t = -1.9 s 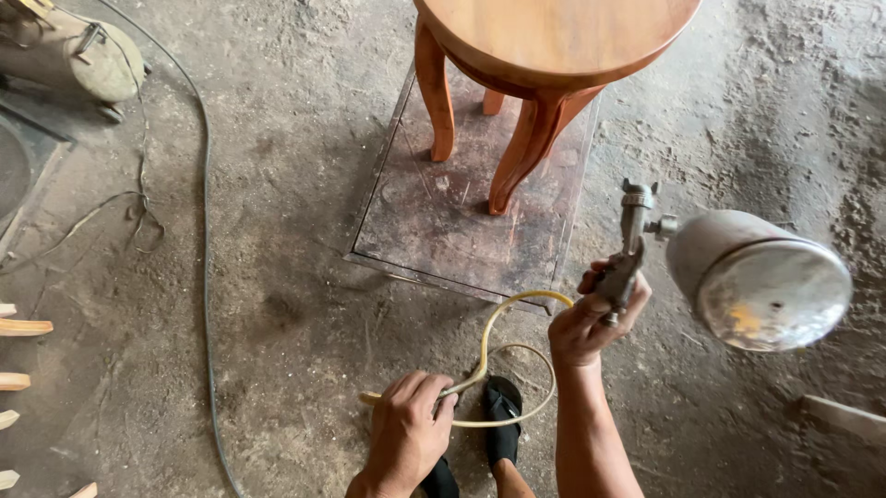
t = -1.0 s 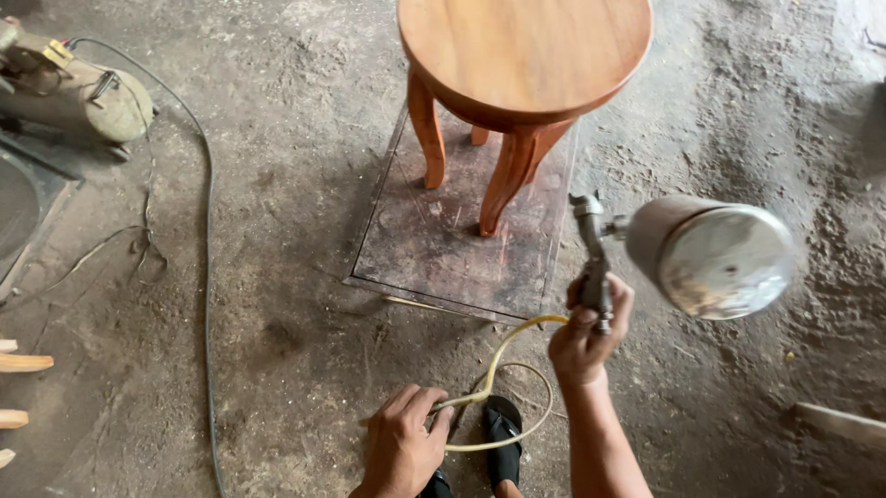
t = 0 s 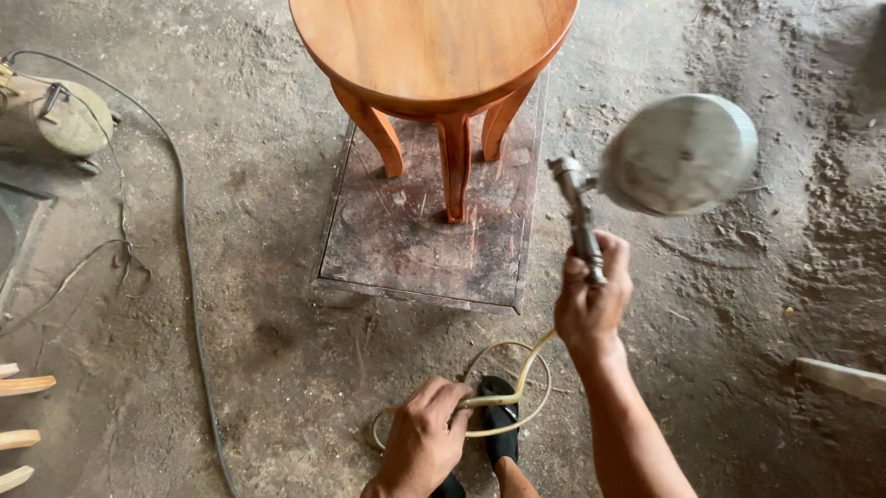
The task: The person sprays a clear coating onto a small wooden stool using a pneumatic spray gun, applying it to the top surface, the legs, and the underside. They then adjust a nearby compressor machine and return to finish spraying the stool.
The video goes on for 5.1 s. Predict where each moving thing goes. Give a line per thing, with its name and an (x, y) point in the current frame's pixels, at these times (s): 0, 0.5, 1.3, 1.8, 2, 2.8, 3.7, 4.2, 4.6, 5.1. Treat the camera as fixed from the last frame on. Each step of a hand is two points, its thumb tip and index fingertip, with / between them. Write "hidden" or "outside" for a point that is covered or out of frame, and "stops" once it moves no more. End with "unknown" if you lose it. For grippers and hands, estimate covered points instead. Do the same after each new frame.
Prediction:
metal spray gun with cup: (640, 173) (547, 184) (609, 200) (614, 207) (579, 210) (605, 228) (600, 220) (562, 199) (534, 201) (518, 201)
yellow air hose: (514, 397) (496, 392) (496, 389) (507, 396) (505, 400) (485, 406) (340, 444) (387, 452) (431, 438) (421, 418)
left hand: (468, 410)/(467, 393) (472, 398)/(463, 386) (466, 395)/(459, 385) (471, 393)/(463, 382) (472, 395)/(465, 385) (446, 397)/(439, 382) outside (407, 459)/(399, 368) (396, 430)/(399, 425) (383, 415)/(377, 403)
right hand: (581, 255)/(583, 242) (517, 243)/(536, 242) (565, 268)/(565, 262) (572, 275)/(579, 270) (549, 272)/(562, 273) (561, 300)/(551, 275) (539, 340)/(558, 299) (491, 301)/(518, 268) (493, 280)/(520, 271) (485, 264)/(509, 269)

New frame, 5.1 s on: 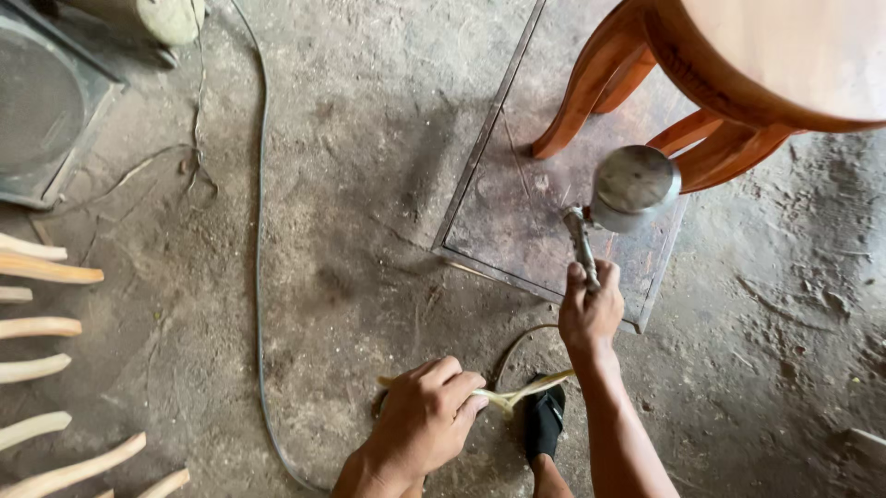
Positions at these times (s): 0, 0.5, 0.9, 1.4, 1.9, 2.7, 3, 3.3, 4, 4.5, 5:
metal spray gun with cup: (617, 205) (600, 130) (528, 154) (509, 177) (531, 219) (536, 257) (572, 294) (551, 203) (578, 245) (563, 240) (562, 248)
yellow air hose: (507, 403) (417, 327) (372, 309) (319, 253) (350, 194) (348, 197) (346, 199) (344, 195) (360, 207) (356, 217) (345, 216)
left hand: (486, 397)/(479, 384) (373, 331)/(364, 320) (333, 275)/(330, 262) (296, 205)/(299, 194) (302, 153)/(305, 151) (348, 142)/(351, 142) (356, 140)/(362, 139) (363, 139)/(368, 138) (367, 142)/(372, 140) stops
right hand: (576, 261)/(589, 269) (534, 196)/(547, 208) (483, 199)/(500, 211) (437, 206)/(461, 208) (462, 211)/(493, 211) (460, 239)/(483, 251) (484, 267)/(483, 275) (468, 204)/(476, 223) (497, 234)/(498, 255) (501, 236)/(506, 258) (490, 249)/(487, 269)

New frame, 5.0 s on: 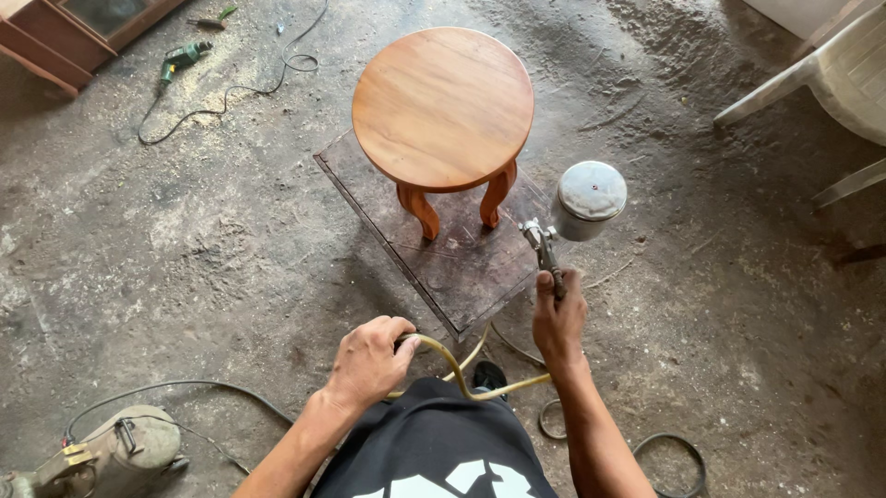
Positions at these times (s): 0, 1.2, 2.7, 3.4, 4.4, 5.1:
metal spray gun with cup: (572, 217) (494, 221) (483, 241) (557, 207) (581, 178) (621, 191)
yellow air hose: (462, 387) (459, 373) (448, 397) (465, 388) (465, 258) (451, 243)
left hand: (417, 339)/(411, 334) (428, 347)/(424, 345) (414, 391)/(404, 391) (398, 369)/(396, 368) (434, 202)/(429, 201) (429, 186)/(429, 186)
right hand: (547, 274)/(552, 285) (484, 264)/(495, 265) (479, 298)/(481, 286) (539, 273)/(542, 273) (544, 214)/(559, 222) (564, 216)/(573, 234)

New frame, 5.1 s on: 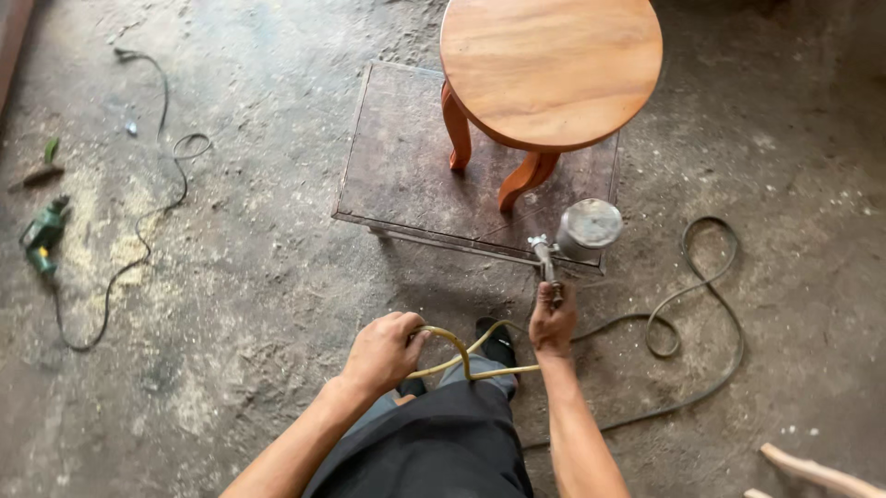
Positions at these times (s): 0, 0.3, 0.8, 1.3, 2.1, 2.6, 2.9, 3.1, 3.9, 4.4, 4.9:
metal spray gun with cup: (576, 241) (642, 265) (570, 234) (534, 242) (613, 283) (598, 285) (554, 250) (572, 245) (589, 236) (661, 255) (559, 221)
yellow air hose: (467, 368) (476, 366) (463, 346) (448, 337) (441, 329) (433, 305) (428, 297) (429, 292) (429, 307) (438, 314) (454, 332)
left hand: (428, 335)/(422, 330) (428, 320)/(425, 315) (436, 314)/(432, 311) (433, 313)/(430, 306) (425, 286)/(418, 284) (412, 262)/(414, 257) (413, 263)/(416, 259) (410, 261)/(413, 256) (418, 258)/(416, 256) (420, 259)/(420, 254) (440, 271)/(440, 265)
right hand: (544, 284)/(549, 289) (594, 319)/(589, 308) (534, 274)/(541, 276) (502, 271)/(511, 281) (549, 313)/(561, 315) (530, 300)/(546, 296) (497, 271)/(518, 267) (507, 269)/(524, 264) (521, 277)/(531, 269) (581, 288)/(579, 293) (520, 291)/(524, 288)

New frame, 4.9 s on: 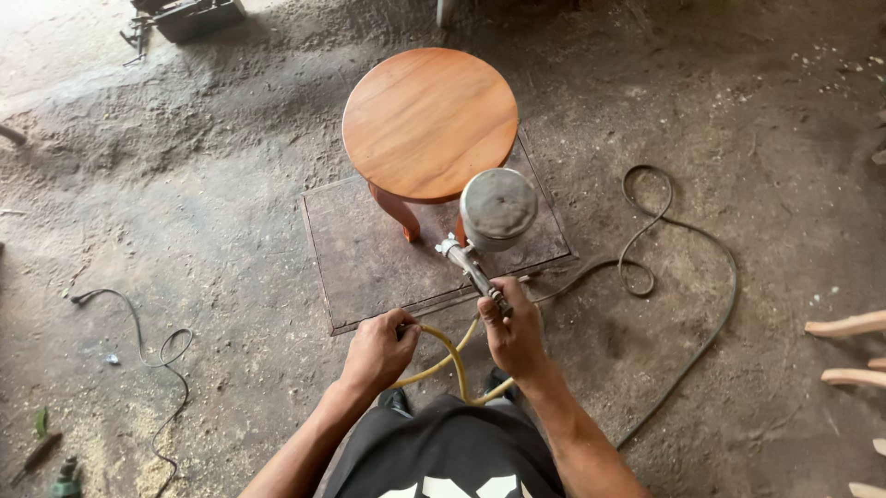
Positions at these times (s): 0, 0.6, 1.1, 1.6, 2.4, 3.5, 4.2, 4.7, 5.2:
metal spray gun with cup: (485, 230) (514, 210) (506, 210) (510, 212) (477, 215) (460, 215) (509, 255) (496, 273) (488, 280)
yellow air hose: (460, 371) (480, 360) (482, 361) (480, 361) (451, 374) (451, 332) (421, 331) (355, 332) (350, 303)
left hand: (417, 327)/(414, 321) (432, 329)/(426, 326) (432, 331)/(426, 330) (432, 335)/(426, 332) (395, 349)/(393, 337) (421, 304)/(416, 303) (387, 300)/(383, 296) (328, 287)/(328, 288) (335, 269)/(338, 266)
right hand: (490, 304)/(492, 298) (512, 270)/(515, 271) (511, 270)/(511, 272) (519, 272)/(513, 277) (485, 285)/(489, 289) (455, 248)/(459, 255) (488, 300)/(490, 295) (456, 309)/(463, 307) (435, 292)/(441, 296)

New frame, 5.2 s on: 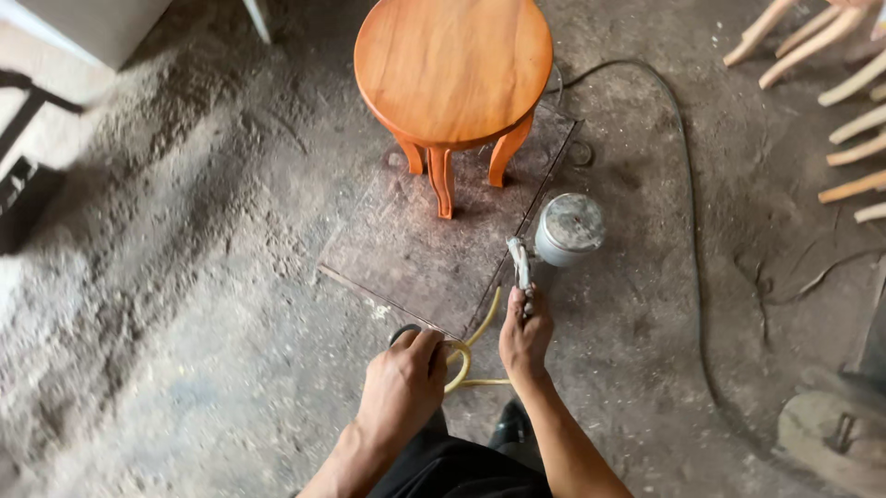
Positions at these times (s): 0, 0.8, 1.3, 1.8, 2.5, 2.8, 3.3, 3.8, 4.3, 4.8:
metal spray gun with cup: (556, 243) (539, 250) (544, 326) (580, 321) (562, 308) (525, 283) (599, 336) (537, 323) (481, 244) (545, 264)
yellow air hose: (465, 365) (427, 360) (419, 384) (433, 382) (447, 386) (453, 385) (456, 410) (453, 404) (431, 385) (452, 370)
left hand: (444, 349)/(440, 344) (407, 347)/(404, 342) (398, 332)/(397, 329) (417, 329)/(418, 325) (426, 339)/(426, 335) (427, 348)/(428, 344) (436, 357)/(438, 350) (434, 358)/(433, 349) (407, 370)/(405, 363) (425, 336)/(421, 331)
right hand: (517, 289)/(517, 288) (494, 272)/(501, 281) (494, 379)/(499, 367) (512, 367)/(525, 351) (514, 366)/(525, 357) (496, 332)/(514, 337) (553, 402)/(549, 384) (508, 383)/(514, 364) (460, 285)/(469, 292) (516, 321)/(513, 318)

